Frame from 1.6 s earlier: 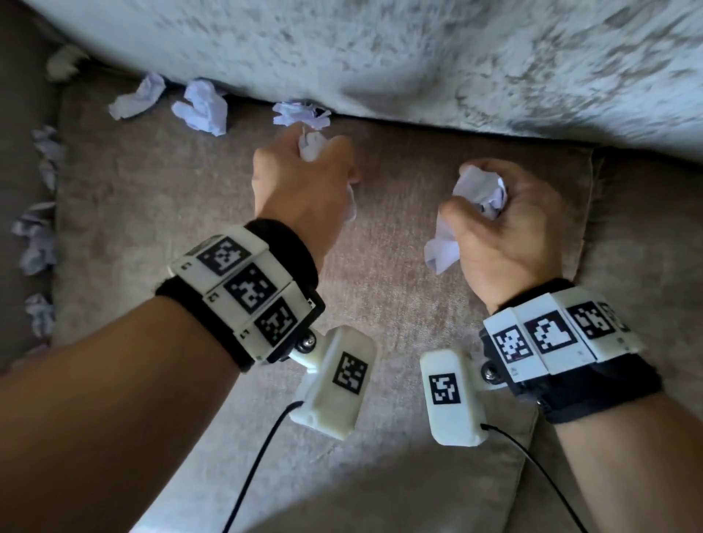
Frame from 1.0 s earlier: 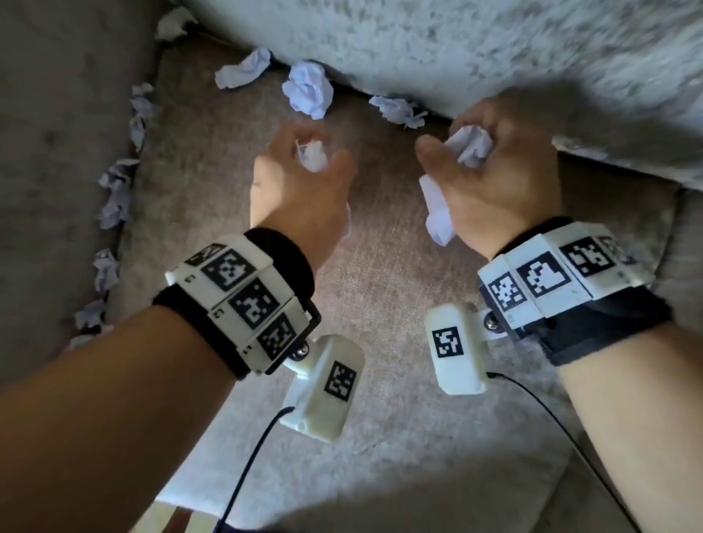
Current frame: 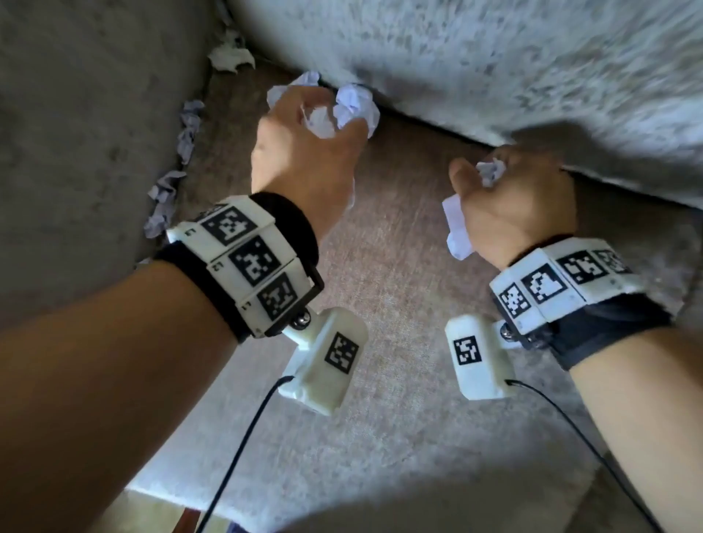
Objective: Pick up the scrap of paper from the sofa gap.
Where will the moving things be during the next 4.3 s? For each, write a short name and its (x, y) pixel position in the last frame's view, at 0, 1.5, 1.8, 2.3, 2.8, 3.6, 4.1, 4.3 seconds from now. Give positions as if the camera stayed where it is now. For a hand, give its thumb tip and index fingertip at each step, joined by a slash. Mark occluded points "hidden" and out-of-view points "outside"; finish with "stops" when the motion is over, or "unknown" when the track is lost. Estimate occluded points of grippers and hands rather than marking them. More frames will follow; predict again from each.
crumpled white paper wad: (321, 123) (160, 199) (158, 212) (217, 118) (239, 105) (276, 178) (637, 478) outside
crumpled white paper bunch: (470, 200) (316, 165) (317, 161) (330, 172) (392, 192) (378, 233) outside outside
crumpled paper ball: (357, 108) (207, 200) (210, 234) (258, 162) (253, 139) hidden hidden hidden
elongated paper scrap: (292, 87) (292, 87) (292, 87) (330, 139) (389, 158) (379, 185) outside outside
off-white paper scrap: (231, 55) (231, 55) (231, 55) (231, 55) (236, 70) (285, 144) hidden hidden
left hand: (364, 100)/(341, 90) (170, 195)/(204, 208) (163, 205)/(173, 169) (215, 102)/(239, 72) (244, 75)/(253, 67) (279, 187)/(293, 226) (636, 476)/(638, 531) outside
right hand: (460, 155)/(480, 188) (294, 118)/(286, 118) (292, 124)/(273, 68) (324, 144)/(341, 162) (388, 170)/(409, 183) (364, 204)/(380, 216) outside outside

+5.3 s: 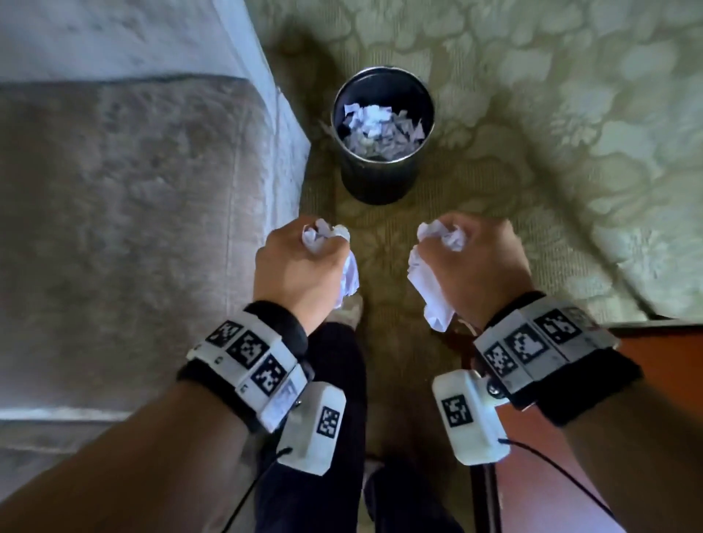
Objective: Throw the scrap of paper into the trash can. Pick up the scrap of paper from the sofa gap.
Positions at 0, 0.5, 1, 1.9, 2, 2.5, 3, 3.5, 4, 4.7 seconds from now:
crumpled white paper wad: (330, 242) (345, 82) (356, 80) (361, 65) (362, 65) (374, 58) hidden hidden hidden hidden
crumpled white paper bunch: (433, 267) (404, 145) (387, 130) (403, 120) (402, 117) (409, 118) (409, 118) hidden hidden hidden
left hand: (326, 237)/(336, 260) (351, 71)/(349, 89) (360, 77)/(359, 82) (363, 62)/(364, 67) (364, 61)/(365, 67) (398, 40)/(371, 49) (535, 127)/(525, 134) outside outside (632, 386)/(639, 402)
right hand: (422, 231)/(423, 245) (397, 84)/(402, 94) (387, 68)/(394, 79) (401, 82)/(409, 87) (389, 74)/(404, 84) (429, 64)/(440, 75) (562, 164)/(537, 163) outside outside outside

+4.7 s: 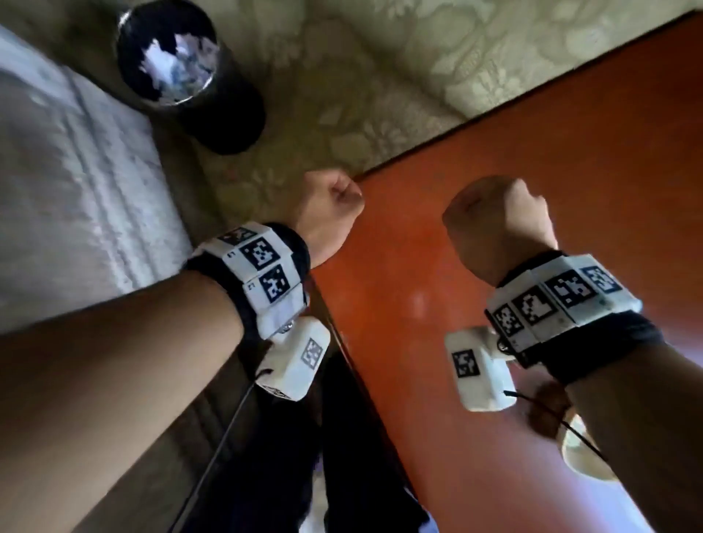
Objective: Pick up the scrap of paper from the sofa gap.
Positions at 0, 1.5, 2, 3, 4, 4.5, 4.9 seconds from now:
left hand: (359, 195)/(362, 205) outside outside outside outside outside unknown
right hand: (455, 207)/(453, 211) outside outside outside outside outside outside

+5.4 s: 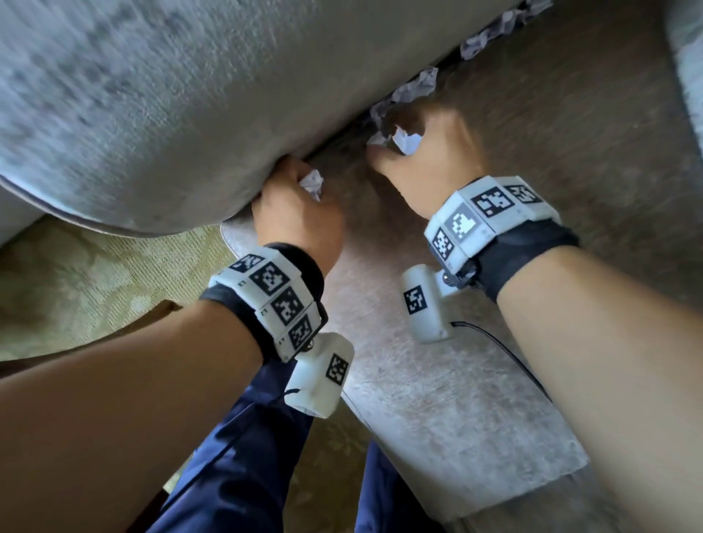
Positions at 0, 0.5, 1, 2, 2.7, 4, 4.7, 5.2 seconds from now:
bunch of torn paper scraps: (312, 184) (334, 168) (411, 133) (426, 108) (427, 108) (533, 63) (542, 112) hidden
handful of paper scraps: (405, 140) (432, 121) (504, 146) (534, 47) (529, 43) (642, 56) (673, 112) hidden
left hand: (321, 201)/(317, 187) (350, 171)/(342, 180) (422, 130)/(435, 64) (438, 109)/(417, 129) (436, 112)/(422, 125) (544, 58)/(525, 82) (566, 113)/(534, 118) unknown
right hand: (369, 146)/(401, 153) (424, 116)/(420, 144) (499, 141)/(510, 171) (528, 39)/(528, 42) (517, 35)/(510, 76) (626, 48)/(580, 50) (654, 91)/(612, 125) unknown

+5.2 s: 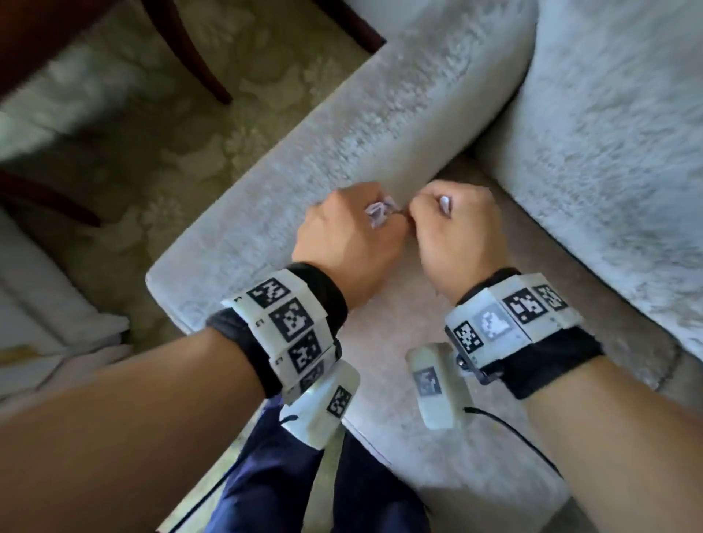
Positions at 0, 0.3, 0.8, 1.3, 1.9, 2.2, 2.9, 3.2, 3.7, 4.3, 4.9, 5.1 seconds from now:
bunch of torn paper scraps: (380, 211) (12, 150) outside outside outside outside outside outside outside outside outside outside
handful of paper scraps: (445, 204) (98, 108) outside outside outside outside outside outside outside outside outside outside
left hand: (395, 211)/(386, 233) (14, 130)/(46, 159) outside outside outside outside outside outside outside outside outside outside
right hand: (420, 198)/(431, 229) (64, 115)/(100, 153) outside outside outside outside outside outside outside outside outside outside

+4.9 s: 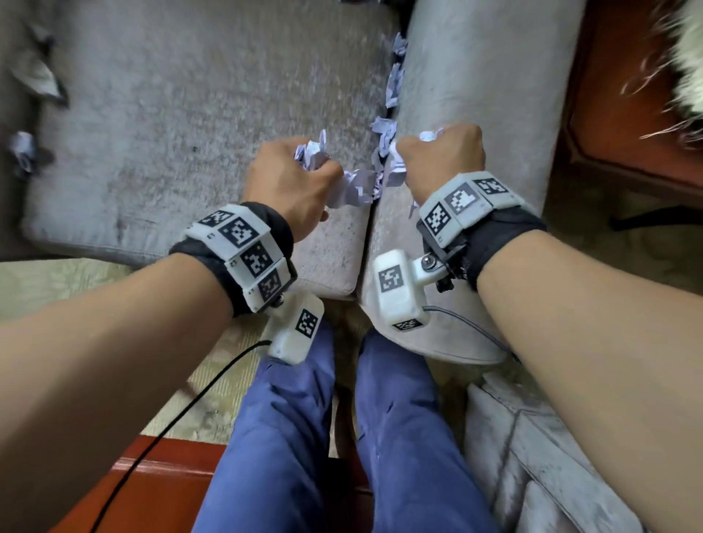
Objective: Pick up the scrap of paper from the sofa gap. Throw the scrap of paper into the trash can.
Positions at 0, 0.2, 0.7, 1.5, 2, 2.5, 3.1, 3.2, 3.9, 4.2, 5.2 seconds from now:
bunch of torn paper scraps: (327, 167) (424, 116) hidden hidden hidden hidden hidden hidden outside outside outside
handful of paper scraps: (404, 156) (515, 93) hidden hidden hidden hidden hidden hidden outside outside outside
crumpled paper strip: (354, 188) (435, 173) hidden hidden hidden hidden hidden hidden outside outside hidden
left hand: (329, 164)/(328, 179) (430, 109)/(409, 136) unknown
right hand: (410, 148)/(433, 156) (503, 85)/(499, 110) unknown

